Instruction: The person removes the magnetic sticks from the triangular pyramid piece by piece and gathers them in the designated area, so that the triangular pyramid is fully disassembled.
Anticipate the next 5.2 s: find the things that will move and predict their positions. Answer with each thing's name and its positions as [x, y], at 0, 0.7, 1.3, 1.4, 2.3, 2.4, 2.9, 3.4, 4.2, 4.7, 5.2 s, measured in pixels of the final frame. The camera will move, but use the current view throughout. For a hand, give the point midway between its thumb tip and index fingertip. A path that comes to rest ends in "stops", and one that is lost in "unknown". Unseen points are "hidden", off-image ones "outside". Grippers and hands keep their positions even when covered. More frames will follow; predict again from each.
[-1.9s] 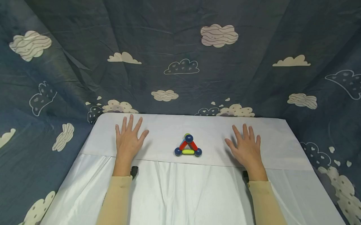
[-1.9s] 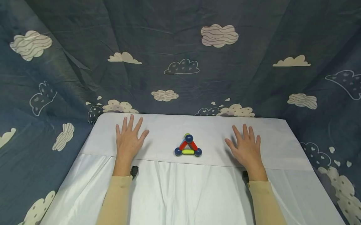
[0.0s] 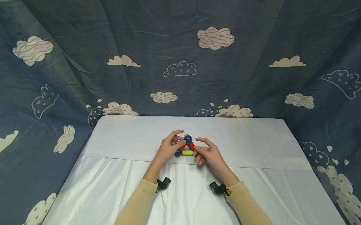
magnetic stick-and-ball pyramid structure: [187, 148] [187, 150] [188, 149] [188, 149] [190, 151] [190, 151] [194, 155] [195, 157] [194, 158] [195, 159] [201, 155]
dark blue magnetic ball: [188, 139] [189, 143] [177, 136] [175, 135] [170, 141] [170, 141] [174, 143] [176, 144] [177, 144] [175, 149] [177, 150]
red magnetic stick: [182, 148] [182, 145] [179, 147] [178, 146] [174, 149] [175, 149] [179, 151] [181, 152] [183, 154] [182, 156] [186, 154]
light blue magnetic stick: hidden hidden [184, 137] [182, 138] [179, 141] [180, 141] [184, 144] [186, 145] [186, 146] [187, 146] [193, 142]
lime green magnetic ball: [186, 136] [187, 137] [189, 139] [188, 139] [188, 140] [189, 141] [193, 144] [195, 145] [195, 144] [197, 144] [202, 140]
light blue magnetic stick: hidden hidden [184, 146] [184, 146] [184, 148] [184, 149] [188, 151] [190, 152] [191, 154] [193, 154] [199, 150]
left hand: [190, 136] [195, 142] [185, 134] [183, 134] [176, 139] [176, 139] [180, 141] [185, 143] [186, 150] stops
right hand: [200, 142] [196, 146] [200, 145] [203, 146] [217, 163] [217, 163] [215, 144] [201, 139] [192, 144] [193, 144] [200, 141]

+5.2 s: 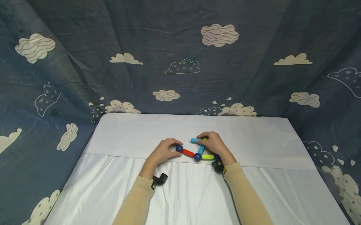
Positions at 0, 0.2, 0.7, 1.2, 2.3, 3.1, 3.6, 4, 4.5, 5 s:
magnetic stick-and-ball pyramid structure: [203, 154] [205, 153] [207, 152] [216, 149] stops
dark blue magnetic ball: [179, 149] [180, 150] [181, 152] [182, 153] [184, 154] [184, 153] [182, 146] [165, 133] [151, 128] [151, 128]
left hand: [188, 148] [188, 150] [189, 153] [190, 154] [192, 154] [192, 153] [189, 145] [171, 132] [157, 128] [157, 128]
right hand: [202, 139] [204, 138] [207, 134] [200, 150] [196, 154] stops

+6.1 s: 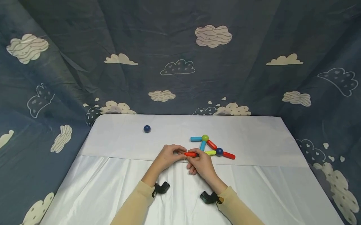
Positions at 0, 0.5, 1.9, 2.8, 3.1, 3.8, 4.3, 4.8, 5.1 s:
magnetic stick-and-ball pyramid structure: [212, 149] [211, 148] [209, 148] [210, 148] [210, 148] [209, 148] [208, 149] [205, 156] [207, 159]
red magnetic stick: [191, 154] [190, 155] [187, 153] [174, 131] stops
light blue magnetic stick: [196, 139] [196, 139] [193, 140] [194, 140] [194, 140] [194, 140] [191, 141] [190, 149] [191, 153]
lime green magnetic ball: [205, 138] [205, 138] [202, 138] [203, 138] [203, 138] [203, 138] [200, 139] [198, 145] [198, 148]
light blue magnetic stick: [203, 146] [203, 146] [200, 145] [201, 145] [201, 145] [201, 145] [199, 146] [200, 154] [201, 157]
left hand: [192, 153] [192, 154] [191, 151] [177, 129] [177, 129] [184, 133] [194, 142] [193, 150] [194, 154]
right hand: [192, 154] [201, 152] [200, 154] [200, 154] [201, 154] [200, 154] [199, 156] [211, 142] [207, 143]

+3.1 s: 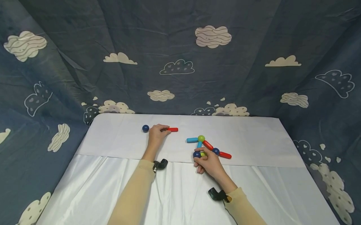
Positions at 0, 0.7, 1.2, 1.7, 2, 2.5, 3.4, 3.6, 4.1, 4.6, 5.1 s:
magnetic stick-and-ball pyramid structure: [208, 148] [208, 148] [206, 149] [204, 156] [206, 160] [206, 166] stops
light blue magnetic stick: [192, 140] [192, 140] [190, 141] [189, 149] [189, 153] [189, 152] [184, 145] [176, 140] [173, 134] stops
lime green magnetic ball: [201, 139] [201, 139] [198, 140] [196, 145] [197, 148] [198, 153] stops
light blue magnetic stick: [199, 145] [199, 145] [197, 146] [198, 154] [200, 157] [201, 163] stops
left hand: [175, 129] [183, 133] [193, 142] [192, 150] [192, 154] [191, 151] [185, 144] [179, 138] [175, 133] stops
right hand: [199, 154] [199, 154] [198, 156] [210, 143] [205, 143] [202, 151] stops

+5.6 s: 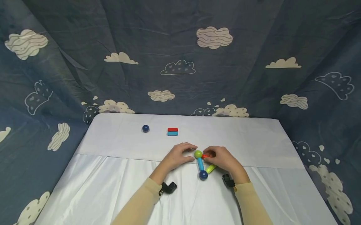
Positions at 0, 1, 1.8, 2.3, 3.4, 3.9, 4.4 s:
magnetic stick-and-ball pyramid structure: [206, 167] [207, 163] [208, 162] [221, 154] stops
lime green magnetic ball: [198, 154] [191, 152] [190, 151] [190, 152] [186, 144] [150, 129] [136, 125]
light blue magnetic stick: [201, 164] [198, 160] stops
left hand: [201, 152] [198, 151] [197, 151] [197, 152] [192, 143] [156, 129] [142, 125]
right hand: [208, 155] [213, 151] [205, 152] [201, 156] stops

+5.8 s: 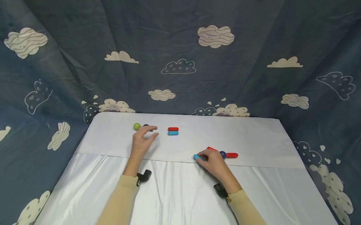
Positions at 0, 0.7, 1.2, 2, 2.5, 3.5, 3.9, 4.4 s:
magnetic stick-and-ball pyramid structure: [221, 154] [219, 152] [207, 155] [208, 150] [212, 150] stops
light blue magnetic stick: [197, 157] [195, 158] [193, 157] [190, 153] [190, 153] [178, 142] [173, 138] [172, 137]
left hand: [163, 131] [199, 156] [194, 153] [192, 150] [193, 152] [180, 141] [176, 137] [175, 136]

